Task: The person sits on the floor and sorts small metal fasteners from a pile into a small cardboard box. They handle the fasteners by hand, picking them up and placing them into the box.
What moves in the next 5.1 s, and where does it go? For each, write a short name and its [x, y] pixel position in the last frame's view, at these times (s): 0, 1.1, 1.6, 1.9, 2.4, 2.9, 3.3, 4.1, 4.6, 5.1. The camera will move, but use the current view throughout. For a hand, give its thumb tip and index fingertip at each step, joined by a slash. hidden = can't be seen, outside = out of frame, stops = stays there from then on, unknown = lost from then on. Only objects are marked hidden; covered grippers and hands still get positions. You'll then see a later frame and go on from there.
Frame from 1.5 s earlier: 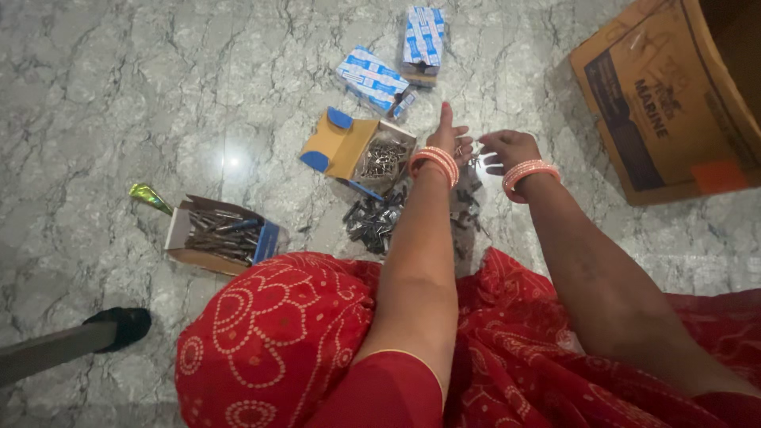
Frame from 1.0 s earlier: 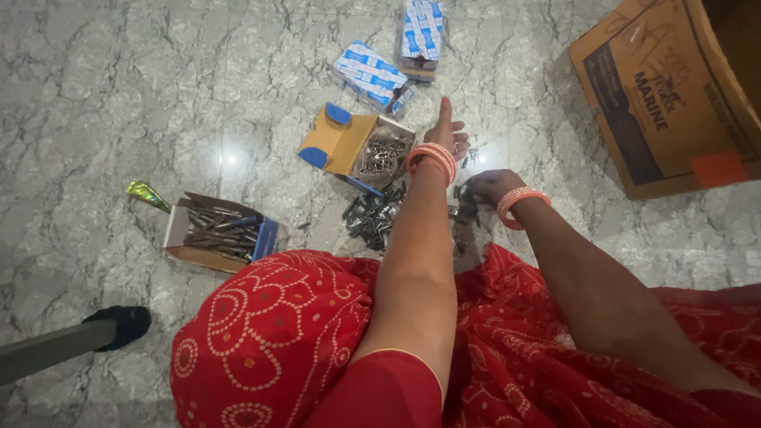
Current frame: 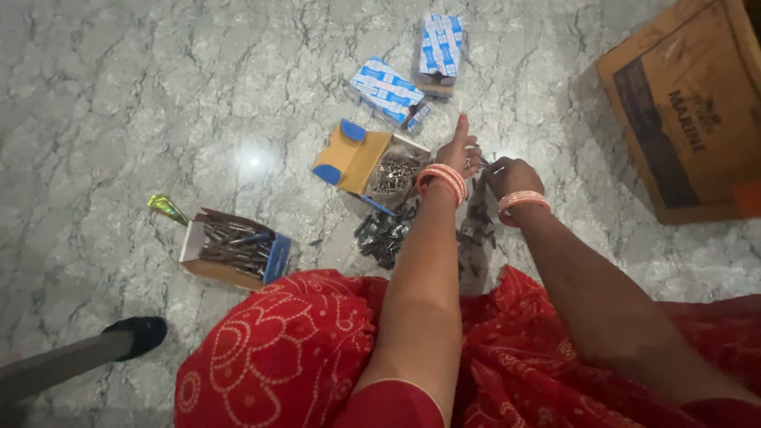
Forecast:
open yellow and blue box of screws: [380, 166] [380, 166] [380, 166] [380, 166] [380, 166] [380, 166] [380, 166] [380, 166] [402, 140] [374, 136]
handful of small metal screws: [472, 158] [466, 152] [463, 153] [468, 162] [466, 160] [472, 162] [458, 148] [415, 139] hidden hidden
left hand: [462, 118]/[477, 141] [450, 116]/[468, 135] [450, 116]/[469, 135] [451, 124]/[470, 146] [456, 125]/[473, 146] [460, 128]/[476, 151] [449, 111]/[464, 128] [391, 97]/[416, 126] [374, 111]/[382, 138] [363, 100]/[380, 108]
right hand: [488, 172]/[492, 169] [491, 189]/[496, 187] [500, 176]/[501, 182] [489, 156]/[485, 161] [499, 187]/[500, 183] [486, 162]/[488, 170] [491, 182]/[500, 188] [428, 141]/[426, 134] [429, 160]/[429, 145] [426, 131]/[424, 113]

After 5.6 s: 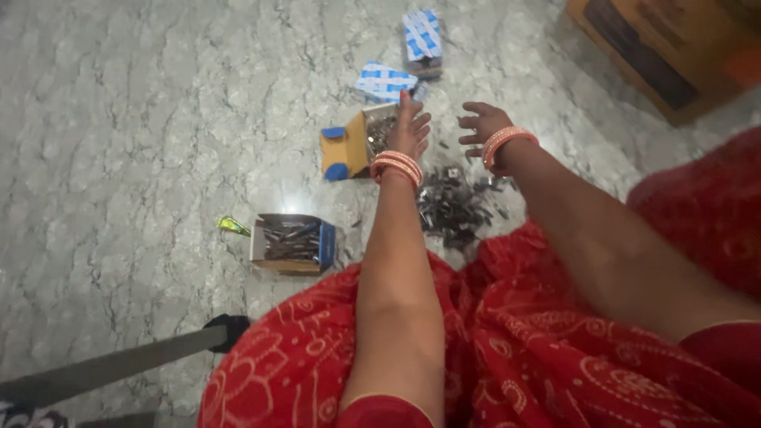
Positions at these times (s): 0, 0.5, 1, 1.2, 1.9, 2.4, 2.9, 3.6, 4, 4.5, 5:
left hand: [402, 96]/[418, 103] [471, 119]/[479, 123] [516, 141]/[510, 118] [513, 152]/[506, 130] [513, 166]/[503, 145] [495, 128]/[497, 131] [485, 79]/[497, 78] [472, 33]/[477, 34] [470, 75]/[472, 79] [468, 103]/[468, 107] [467, 113]/[465, 115]
right hand: [471, 118]/[463, 105] [522, 174]/[515, 152] [553, 195]/[550, 160] [542, 202]/[539, 165] [515, 166]/[510, 144] [515, 142]/[515, 121] [511, 84]/[512, 71] [483, 38]/[475, 24] [496, 64]/[492, 56] [490, 82]/[489, 77] [491, 83]/[505, 91]

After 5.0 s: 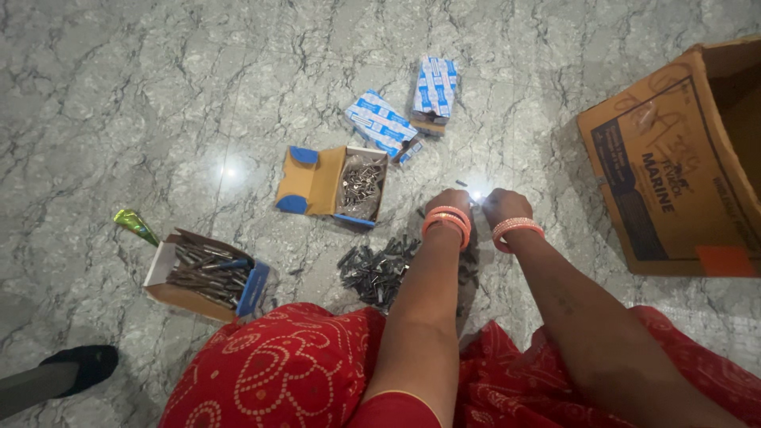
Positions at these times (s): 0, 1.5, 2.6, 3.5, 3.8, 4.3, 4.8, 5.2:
left hand: [458, 222]/[454, 222] [458, 205]/[453, 210] [450, 182]/[463, 180] [441, 185]/[446, 176] [448, 191]/[450, 191] [451, 208]/[451, 207] [447, 210]/[446, 213] [441, 175]/[443, 175]
right hand: [486, 198]/[494, 208] [494, 195]/[491, 198] [481, 191]/[474, 188] [483, 204]/[483, 196] [476, 209]/[480, 201] [483, 203]/[485, 206] [478, 205]/[479, 205] [473, 205]/[480, 210]

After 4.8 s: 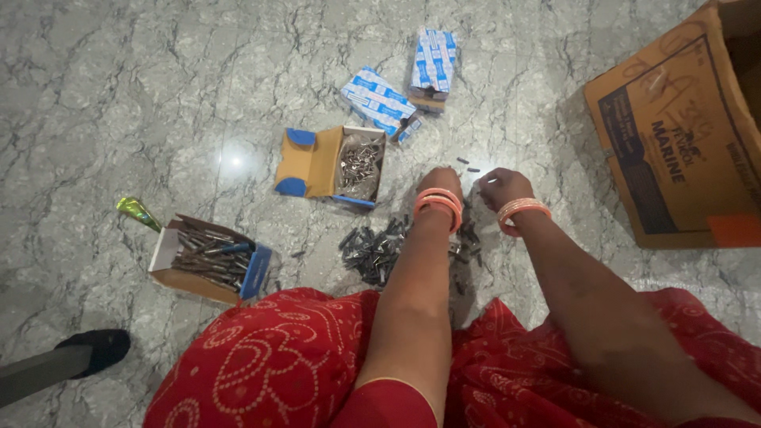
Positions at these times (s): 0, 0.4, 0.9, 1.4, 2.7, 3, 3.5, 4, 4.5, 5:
left hand: [449, 189]/[449, 192] [442, 152]/[444, 153] [453, 178]/[450, 177] [444, 182]/[441, 189] [436, 209]/[430, 212] [443, 185]/[447, 191] [452, 193]/[438, 194] [441, 211]/[436, 209] [438, 206]/[434, 206] [436, 207]/[429, 208]
right hand: [481, 182]/[481, 182] [475, 182]/[483, 188] [506, 166]/[507, 169] [466, 176]/[475, 179] [480, 188]/[480, 193] [473, 205]/[476, 201] [477, 190]/[483, 195] [460, 195]/[467, 191] [472, 188]/[476, 188] [469, 188]/[471, 190]

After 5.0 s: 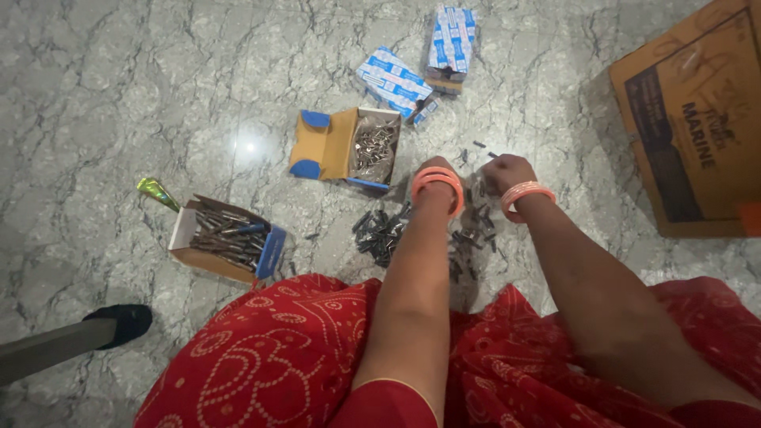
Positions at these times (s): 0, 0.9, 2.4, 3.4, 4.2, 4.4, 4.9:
small blue and white patterned box: [395, 83] [395, 83] [395, 83] [395, 83] [395, 83] [396, 68] [399, 63]
left hand: [450, 189]/[443, 189] [450, 158]/[451, 158] [444, 150]/[443, 152] [347, 115]/[360, 134] [349, 122]/[348, 126] [351, 121]/[347, 121] [353, 121]/[343, 113]
right hand: [485, 170]/[487, 171] [473, 168]/[475, 169] [472, 150]/[468, 151] [411, 104]/[404, 116] [419, 108]/[425, 90] [423, 125]/[425, 96] [427, 109]/[431, 103]

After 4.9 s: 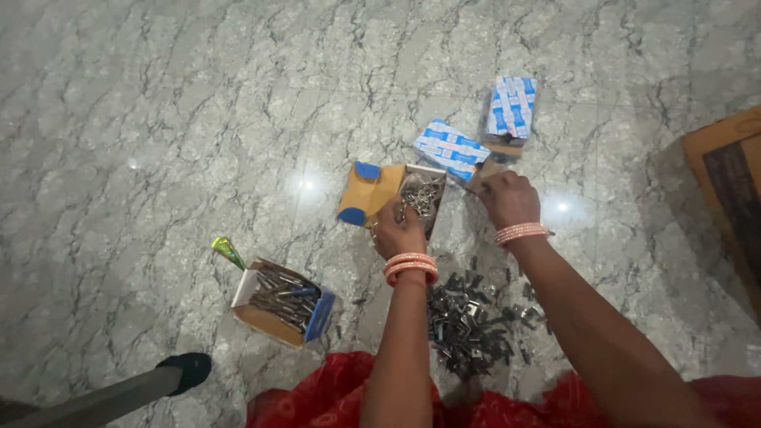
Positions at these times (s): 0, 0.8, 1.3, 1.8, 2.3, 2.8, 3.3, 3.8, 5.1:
small blue and white patterned box: [453, 151] [526, 258] [531, 351] [524, 381] [510, 352] [495, 341] [488, 315] [490, 319] [463, 312]
left hand: [406, 207]/[397, 199] [502, 276]/[505, 239] [528, 416]/[535, 354] outside/[525, 395] outside/[520, 402] [480, 402]/[486, 396] [473, 409]/[486, 403] [481, 393]/[484, 378] [486, 369]/[457, 327]
right hand: [481, 193]/[485, 186] [557, 277]/[562, 262] outside/[585, 411] outside [579, 426]/[583, 395] [517, 410]/[537, 379] [531, 312]/[520, 309] [540, 326]/[529, 321] [504, 334]/[497, 318]

